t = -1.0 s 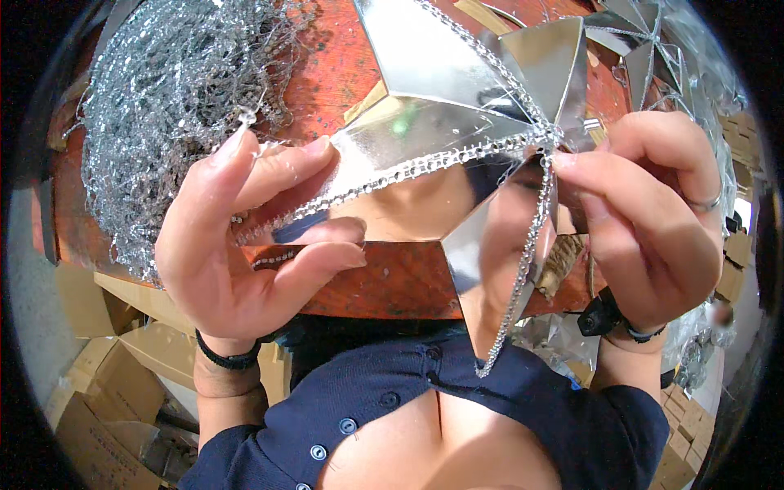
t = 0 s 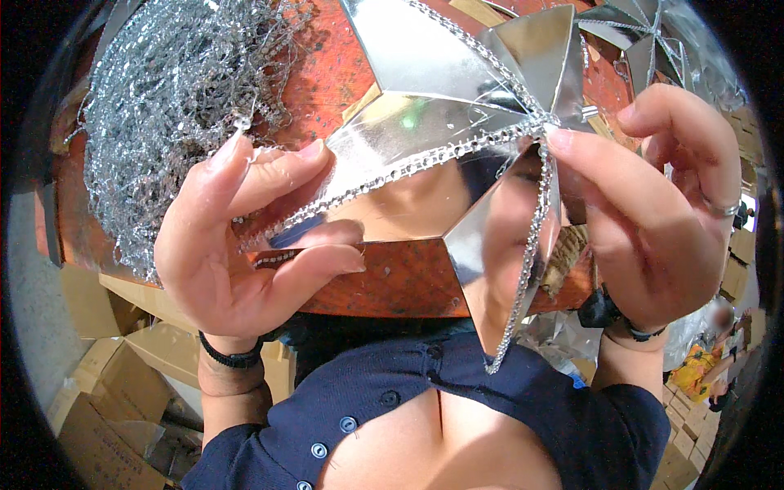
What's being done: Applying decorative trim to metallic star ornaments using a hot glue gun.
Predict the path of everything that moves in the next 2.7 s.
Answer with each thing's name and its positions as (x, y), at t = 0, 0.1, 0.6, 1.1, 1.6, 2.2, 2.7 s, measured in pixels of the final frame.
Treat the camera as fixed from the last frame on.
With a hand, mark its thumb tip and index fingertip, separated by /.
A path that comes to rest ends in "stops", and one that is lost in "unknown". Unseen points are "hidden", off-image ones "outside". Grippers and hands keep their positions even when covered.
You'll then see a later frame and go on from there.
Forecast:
large silver star ornament: (517, 145) (522, 148) (521, 146) (555, 196) (495, 151) (496, 106) (496, 106)
dark green hot glue gun: hidden hidden (643, 199) (643, 199) (643, 199) (730, 182) (669, 206)
left hand: (354, 256)/(230, 121) (359, 259)/(236, 126) (356, 218)/(205, 85) (284, 315)/(225, 221) (415, 305)/(485, 249) (334, 214)/(313, 210) (275, 214)/(228, 225)
right hand: (604, 177)/(576, 131) (608, 185)/(582, 141) (699, 174)/(647, 128) (679, 236)/(681, 226) (630, 211)/(646, 177) (711, 188)/(702, 141) (680, 285)/(662, 157)

